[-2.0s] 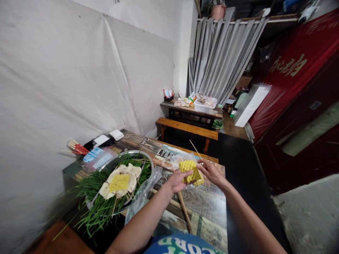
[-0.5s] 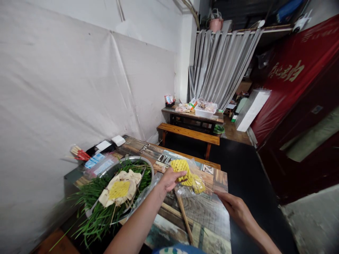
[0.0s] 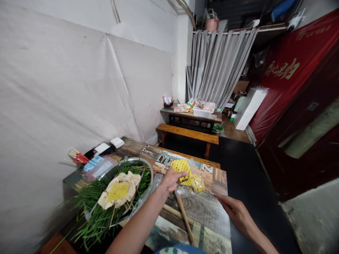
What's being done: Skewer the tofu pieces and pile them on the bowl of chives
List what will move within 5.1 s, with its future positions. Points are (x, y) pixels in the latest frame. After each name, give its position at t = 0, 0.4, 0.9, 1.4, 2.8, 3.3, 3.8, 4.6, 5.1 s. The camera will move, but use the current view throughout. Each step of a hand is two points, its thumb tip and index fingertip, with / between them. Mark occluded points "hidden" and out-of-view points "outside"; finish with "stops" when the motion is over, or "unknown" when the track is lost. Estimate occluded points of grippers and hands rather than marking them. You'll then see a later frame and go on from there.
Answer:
yellow scored tofu piece: (181, 169) (182, 170) (184, 171) (187, 174) (190, 174) (192, 176) (195, 176) (199, 181) (198, 185)
left hand: (188, 174)/(187, 169) (190, 175)/(188, 169) (193, 179)/(191, 173) (196, 184)/(193, 176) (195, 177)/(194, 174) (198, 182)/(197, 176) (195, 175)/(194, 172) (199, 179)/(199, 176) (193, 178)/(193, 179)
right hand: (221, 202)/(213, 196) (222, 202)/(214, 197) (223, 206)/(216, 202) (222, 210)/(215, 205) (222, 202)/(215, 197) (221, 201)/(214, 198) (223, 196)/(215, 192) stops

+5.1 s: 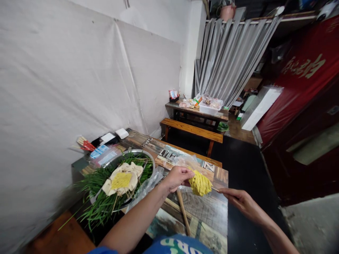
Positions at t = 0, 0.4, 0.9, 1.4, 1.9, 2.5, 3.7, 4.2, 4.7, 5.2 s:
yellow scored tofu piece: (200, 183) (201, 179) (201, 182) (200, 180) (198, 177) (200, 177) (195, 177) (194, 171) (189, 174) (185, 173)
thin bamboo skewer: (212, 186) (213, 186) (212, 187) (211, 186) (209, 185) (209, 185) (205, 189) (203, 186) (198, 188) (194, 187)
left hand: (196, 175)/(195, 177) (195, 173)/(195, 173) (196, 176)/(195, 176) (198, 174)/(197, 174) (194, 170)/(194, 173) (199, 172)/(199, 175) (198, 173)/(199, 172) (196, 172)/(197, 169) (188, 173)/(189, 172) (184, 165)/(186, 161)
right hand: (224, 195)/(216, 192) (226, 195)/(217, 190) (226, 197)/(217, 192) (223, 195)/(214, 190) (221, 194)/(213, 189) (221, 194)/(213, 189) (210, 190)/(209, 199) (208, 196)/(203, 192) (202, 204)/(200, 199) (195, 191)/(192, 192)

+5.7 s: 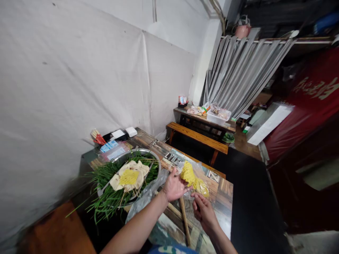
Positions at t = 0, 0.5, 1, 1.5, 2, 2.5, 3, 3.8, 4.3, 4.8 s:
yellow scored tofu piece: (188, 174) (204, 169) (189, 173) (172, 179) (169, 183) (171, 184) (162, 177) (153, 178) (158, 180) (176, 173)
thin bamboo skewer: (193, 189) (205, 178) (197, 188) (177, 196) (174, 197) (176, 198) (168, 191) (160, 190) (167, 192) (181, 189)
yellow tofu piece on a stick: (129, 177) (129, 177) (129, 177) (129, 177) (127, 182) (128, 171) (126, 165) (125, 177) (128, 175) (128, 175)
left hand: (177, 169)/(188, 173) (174, 175)/(182, 183) (180, 172)/(187, 176) (173, 185)/(173, 180) (123, 192)/(116, 202) (122, 194)/(124, 197) (121, 191)/(123, 193) (124, 190)/(123, 189) (158, 181)/(159, 178) (176, 171)/(181, 169)
right hand: (194, 194)/(190, 196) (208, 188)/(206, 189) (203, 193)/(198, 195) (179, 202)/(177, 205) (177, 204)/(176, 205) (179, 206)/(177, 207) (170, 199)/(169, 201) (164, 198)/(162, 201) (170, 198)/(168, 204) (182, 194)/(177, 199)

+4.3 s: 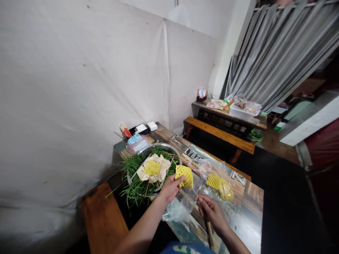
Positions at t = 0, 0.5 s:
yellow scored tofu piece: (184, 176) (202, 171)
thin bamboo skewer: (193, 190) (208, 189)
left hand: (184, 177)/(185, 175) (203, 169)/(207, 168)
right hand: (198, 198)/(195, 202) (211, 195)/(205, 198)

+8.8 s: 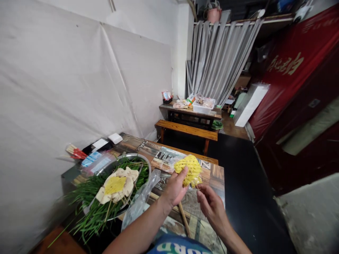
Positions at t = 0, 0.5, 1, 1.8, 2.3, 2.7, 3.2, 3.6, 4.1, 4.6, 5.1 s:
yellow scored tofu piece: (188, 169) (189, 176) (191, 173) (193, 173) (196, 174) (196, 177) (197, 178) (196, 179) (196, 179) (197, 181) (195, 178)
thin bamboo skewer: (196, 185) (198, 182) (199, 180) (201, 180) (204, 182) (205, 184) (206, 184) (206, 187) (206, 188) (206, 185) (205, 181)
left hand: (189, 168)/(189, 160) (190, 176)/(187, 159) (192, 173)/(187, 158) (195, 174)/(189, 159) (194, 170)/(192, 162) (197, 174)/(194, 162) (193, 170)/(194, 166) (193, 172)/(193, 168) (195, 173)/(196, 173) (198, 175)/(197, 176) (191, 169)/(196, 171)
right hand: (199, 194)/(195, 188) (209, 198)/(199, 184) (213, 200)/(202, 181) (212, 195)/(203, 182) (213, 195)/(205, 182) (213, 196)/(204, 185) (212, 194)/(204, 189) (211, 196)/(204, 190) (211, 195)/(203, 190) (209, 192)/(202, 189) (209, 189)/(201, 187)

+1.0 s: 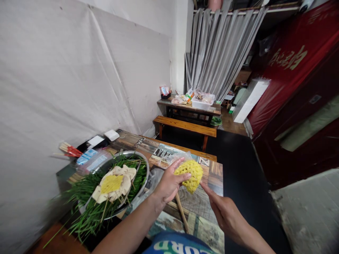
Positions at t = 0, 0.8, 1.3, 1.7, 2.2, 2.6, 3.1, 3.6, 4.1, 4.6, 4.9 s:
yellow scored tofu piece: (190, 174) (192, 174) (195, 175) (195, 179) (196, 180) (196, 181) (196, 181) (197, 183) (195, 181) (193, 181) (191, 182)
thin bamboo skewer: (199, 181) (201, 181) (204, 183) (205, 185) (205, 186) (206, 188) (206, 189) (206, 187) (205, 183) (203, 183) (201, 184)
left hand: (191, 175)/(185, 157) (194, 176)/(188, 159) (193, 172)/(191, 163) (196, 176)/(193, 163) (192, 172)/(193, 167) (193, 174)/(192, 169) (195, 176)/(195, 174) (197, 178)/(197, 178) (190, 172)/(195, 173) (190, 173)/(194, 175) (191, 177)/(190, 179)
right hand: (213, 202)/(201, 182) (212, 197)/(202, 183) (213, 197)/(204, 183) (213, 198)/(204, 186) (212, 197)/(204, 191) (212, 198)/(203, 192) (211, 198)/(202, 191) (209, 194)/(201, 191) (209, 191)/(200, 189) (207, 190)/(203, 196) (204, 190)/(201, 197)

